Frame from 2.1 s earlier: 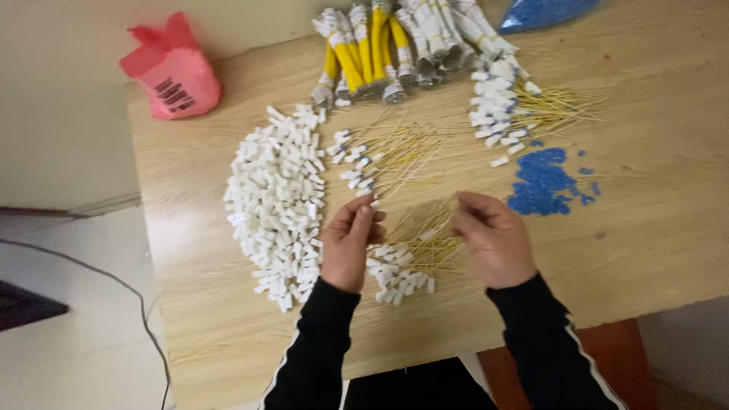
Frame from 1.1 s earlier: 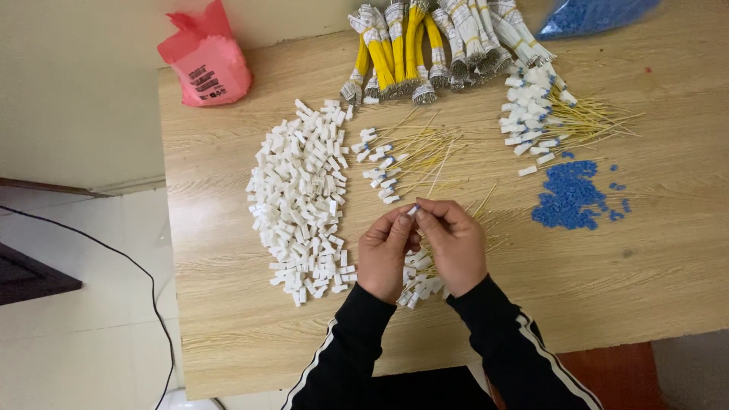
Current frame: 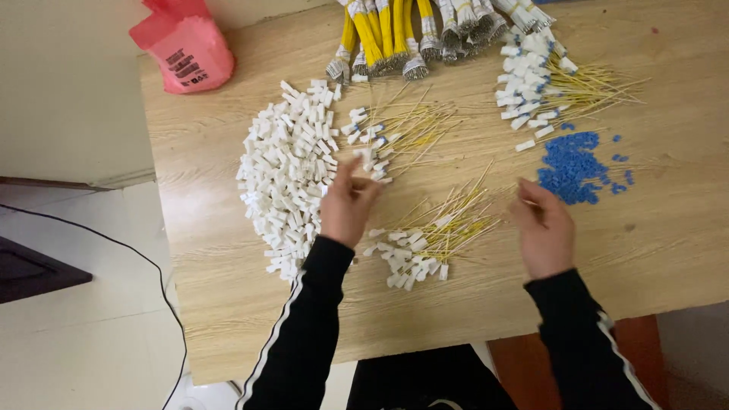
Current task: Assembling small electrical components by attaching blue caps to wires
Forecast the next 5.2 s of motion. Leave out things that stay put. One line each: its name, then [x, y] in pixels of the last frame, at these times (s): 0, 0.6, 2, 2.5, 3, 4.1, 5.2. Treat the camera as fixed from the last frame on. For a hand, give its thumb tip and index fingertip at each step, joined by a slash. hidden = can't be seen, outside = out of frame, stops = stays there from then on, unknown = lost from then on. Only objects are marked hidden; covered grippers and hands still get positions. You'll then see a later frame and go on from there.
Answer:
yellow wire with white connector: hidden [384, 211] [389, 205] [392, 203] [392, 204] [401, 194] [409, 181]
small blue cap: hidden hidden [577, 208] [583, 207] hidden [416, 187] hidden
left hand: [388, 189]/[367, 159] [384, 221]/[385, 207] [379, 208]/[383, 197] [382, 204]/[385, 195] [385, 208]/[387, 196] [400, 204]/[396, 186] [415, 189]/[410, 172]
right hand: [514, 204]/[526, 183] [587, 212]/[602, 201] [576, 213]/[585, 208] [590, 208]/[596, 205] [600, 202]/[597, 210] [416, 193]/[417, 182] [418, 191]/[410, 175]

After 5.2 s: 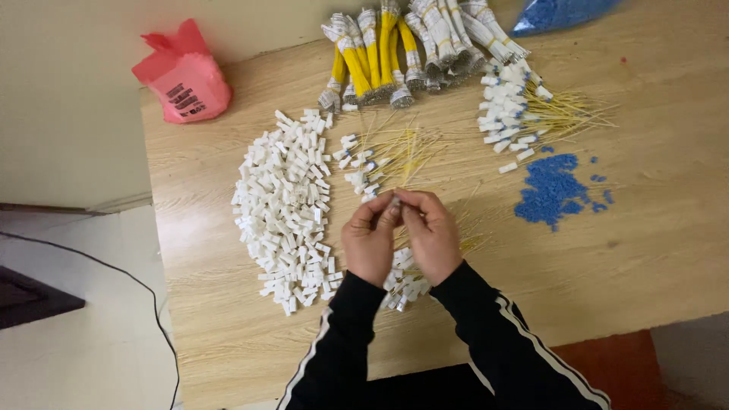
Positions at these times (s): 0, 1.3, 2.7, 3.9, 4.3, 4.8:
yellow wire with white connector: hidden [378, 225] [386, 224] [390, 226] [387, 223] [355, 190]
small blue cap: hidden [508, 214] [398, 219] hidden [389, 219] hidden
left hand: [402, 208]/[397, 192] [375, 234]/[376, 224] [384, 232]/[382, 217] [392, 234]/[387, 218] [386, 231]/[385, 218] [368, 197]/[359, 171]
right hand: [405, 209]/[397, 195] [515, 214]/[510, 209] [401, 221]/[396, 213] [399, 221]/[398, 217] [397, 225]/[389, 220] [481, 222]/[487, 208]

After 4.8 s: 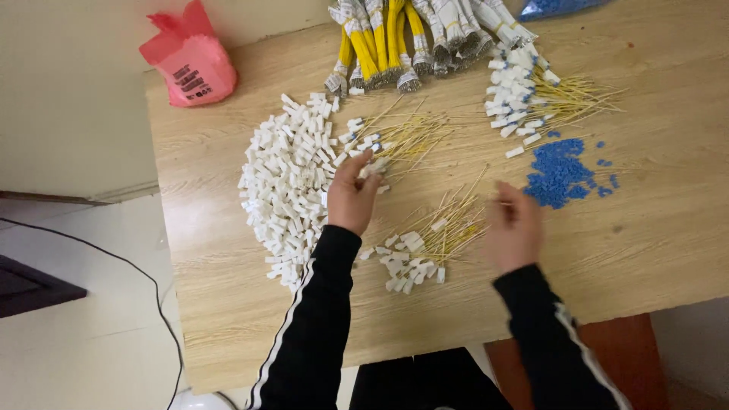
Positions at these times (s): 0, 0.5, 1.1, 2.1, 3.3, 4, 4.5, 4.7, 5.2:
yellow wire with white connector: [367, 253] [372, 241] [367, 216] [395, 191] [404, 191] [408, 192] [380, 174] [380, 178] hidden
left hand: [382, 177]/[372, 151] [374, 252]/[367, 242] [374, 220]/[369, 211] [390, 198]/[391, 181] [405, 201]/[403, 187] [404, 199]/[406, 188] [387, 179]/[380, 156] [415, 231]/[407, 221] [445, 232]/[443, 221]
right hand: [493, 204]/[500, 189] [534, 215]/[551, 217] [543, 228]/[547, 214] [425, 194]/[419, 183] [415, 189]/[412, 183] [417, 199]/[412, 186] [483, 197]/[494, 169] [536, 229]/[544, 218] [530, 226]/[537, 219]

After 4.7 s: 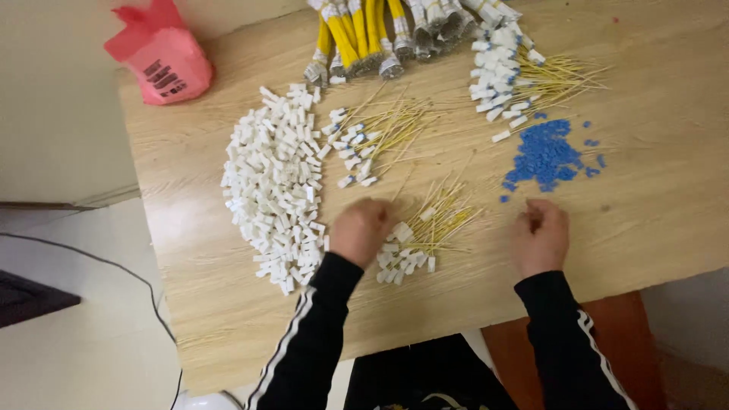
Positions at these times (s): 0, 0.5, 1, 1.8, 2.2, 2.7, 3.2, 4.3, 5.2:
yellow wire with white connector: hidden hidden hidden hidden hidden hidden [424, 191] [408, 187] [398, 182]
left hand: [402, 224]/[394, 214] [433, 223]/[432, 212] [423, 214]/[423, 210] [433, 219]/[429, 209] [435, 216]/[438, 209] [432, 204]/[430, 194] [417, 198]/[421, 186] [413, 199]/[405, 178] [397, 189]/[394, 176]
right hand: [524, 215]/[532, 203] [518, 212]/[525, 205] [507, 201]/[514, 196] [517, 204]/[524, 204] [495, 200]/[496, 184] [495, 203]/[495, 191] [445, 186]/[442, 178] [420, 181]/[418, 177] [406, 188]/[402, 180]

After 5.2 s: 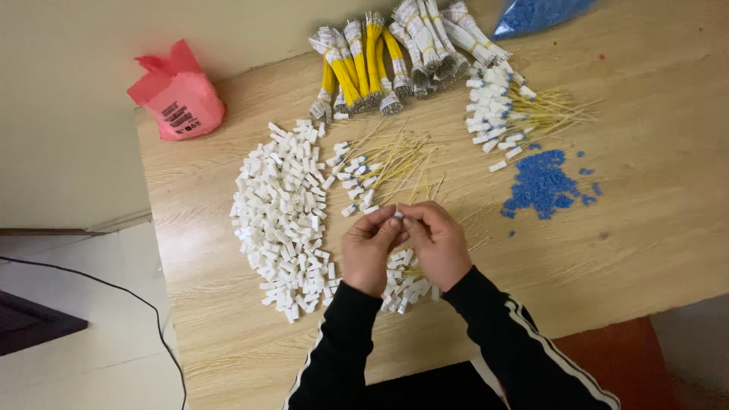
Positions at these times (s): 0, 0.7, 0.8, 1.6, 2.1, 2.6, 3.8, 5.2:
yellow wire with white connector: hidden hidden hidden [410, 228] [403, 238] [405, 232] [369, 197] [369, 197]
yellow wire with white connector: hidden hidden hidden hidden hidden hidden [377, 250] [375, 226]
small blue cap: [511, 232] [514, 234] [510, 234] [461, 237] [403, 234] hidden hidden hidden
left hand: [398, 219]/[394, 206] [432, 246]/[418, 231] [430, 246]/[415, 240] [401, 234]/[406, 226] [407, 247]/[406, 229] [405, 243]/[408, 222] [381, 258]/[374, 252] [363, 229]/[369, 214]
right hand: [406, 219]/[402, 211] [507, 239]/[522, 232] [509, 237]/[523, 231] [464, 241]/[467, 232] [412, 233]/[410, 226] [415, 231]/[408, 222] [504, 217]/[517, 213] [465, 224]/[471, 211]

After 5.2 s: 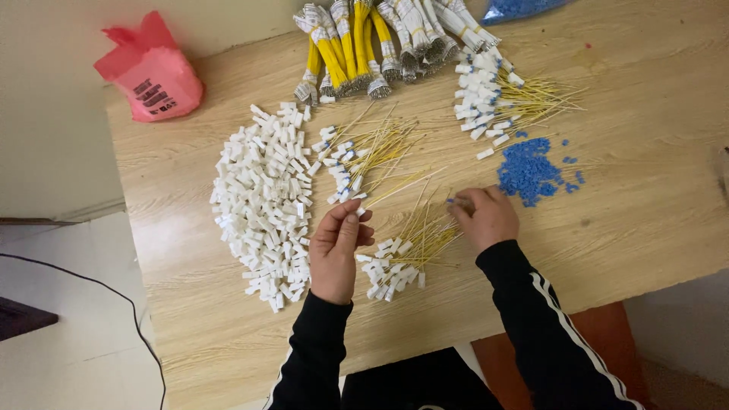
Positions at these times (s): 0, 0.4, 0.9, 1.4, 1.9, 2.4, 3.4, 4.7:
yellow wire with white connector: [363, 213] [372, 208] [386, 208] [391, 208] [400, 207] [406, 208] [412, 208] hidden
small blue cap: [451, 202] [442, 204] [427, 208] [420, 213] [414, 207] [412, 199] hidden hidden
left hand: [351, 216]/[357, 200] [368, 215]/[368, 198] [384, 214]/[382, 200] [391, 215]/[388, 201] [392, 214]/[393, 201] [408, 217]/[404, 201] [410, 216]/[409, 202] [384, 246]/[391, 236]
right hand: [453, 212]/[458, 199] [453, 198]/[460, 192] [435, 210]/[427, 200] [427, 214]/[422, 209] [422, 209]/[416, 199] [419, 200]/[412, 191] [423, 211]/[417, 197] [492, 203]/[500, 200]

